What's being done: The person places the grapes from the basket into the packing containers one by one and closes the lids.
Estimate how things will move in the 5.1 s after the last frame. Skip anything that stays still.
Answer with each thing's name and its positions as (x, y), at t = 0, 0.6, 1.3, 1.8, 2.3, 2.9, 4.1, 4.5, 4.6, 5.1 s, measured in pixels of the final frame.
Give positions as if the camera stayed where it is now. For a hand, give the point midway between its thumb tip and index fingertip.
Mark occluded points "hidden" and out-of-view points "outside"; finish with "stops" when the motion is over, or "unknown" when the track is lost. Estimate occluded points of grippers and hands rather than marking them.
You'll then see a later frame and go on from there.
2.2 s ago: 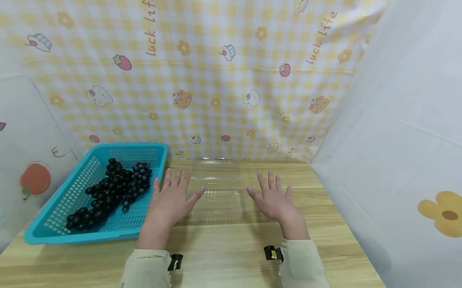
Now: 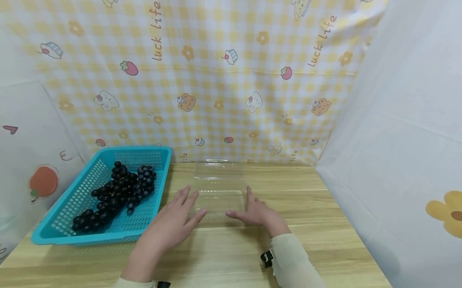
large bunch of glossy black grapes: (109, 198) (109, 198) (109, 198) (109, 198) (109, 198) (109, 198) (116, 193) stops
left hand: (200, 200) (164, 151) (139, 141) unknown

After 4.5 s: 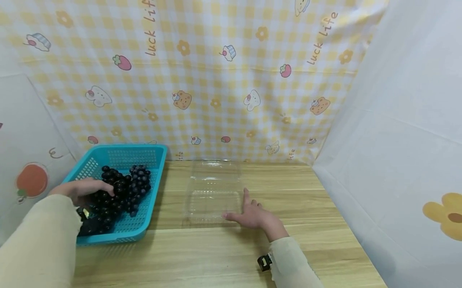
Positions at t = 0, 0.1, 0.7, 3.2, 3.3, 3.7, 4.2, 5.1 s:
large bunch of glossy black grapes: (107, 201) (107, 201) (107, 204) (100, 204) (97, 199) hidden hidden (183, 145)
left hand: (108, 192) (109, 192) (110, 192) (98, 183) (95, 180) unknown

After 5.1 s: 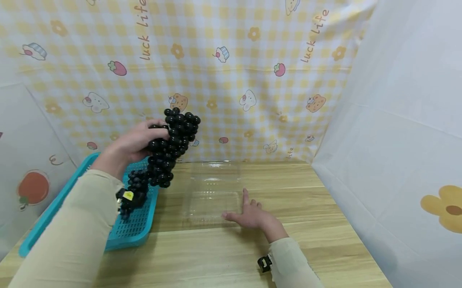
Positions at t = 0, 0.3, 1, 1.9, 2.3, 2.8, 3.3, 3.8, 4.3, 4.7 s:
large bunch of glossy black grapes: (171, 146) (189, 148) (207, 154) (217, 188) (218, 192) (220, 196) (224, 197) stops
left hand: (167, 134) (184, 139) (208, 149) (221, 180) (224, 184) (222, 183) (224, 195) (223, 194) (224, 192) (225, 191)

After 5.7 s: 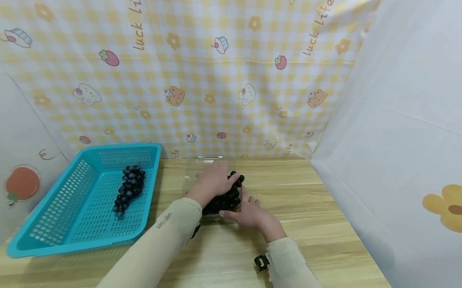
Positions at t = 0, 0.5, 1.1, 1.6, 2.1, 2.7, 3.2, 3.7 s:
left hand: (233, 172) (242, 182) (240, 187) (237, 182) (231, 178) (231, 176) (216, 181) (216, 195)

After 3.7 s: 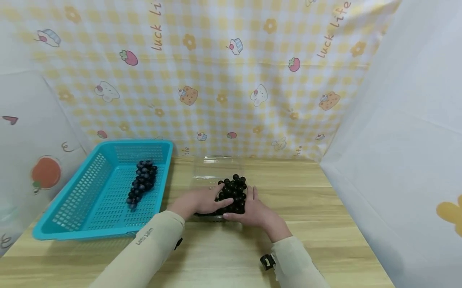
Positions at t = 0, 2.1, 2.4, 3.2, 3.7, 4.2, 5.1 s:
small bunch of dark purple grapes: (142, 182) (142, 182) (143, 183) (141, 190) (140, 188) (156, 185) (191, 177)

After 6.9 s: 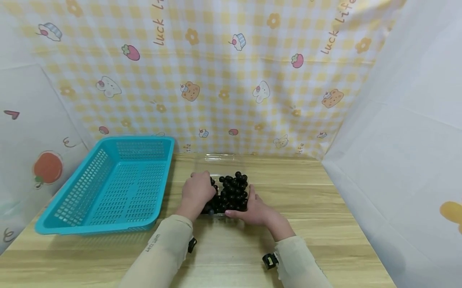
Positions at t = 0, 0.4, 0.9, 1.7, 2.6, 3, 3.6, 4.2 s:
left hand: (206, 184) (207, 171) (210, 177) (202, 170) (218, 180) (216, 179) (213, 178) (211, 176)

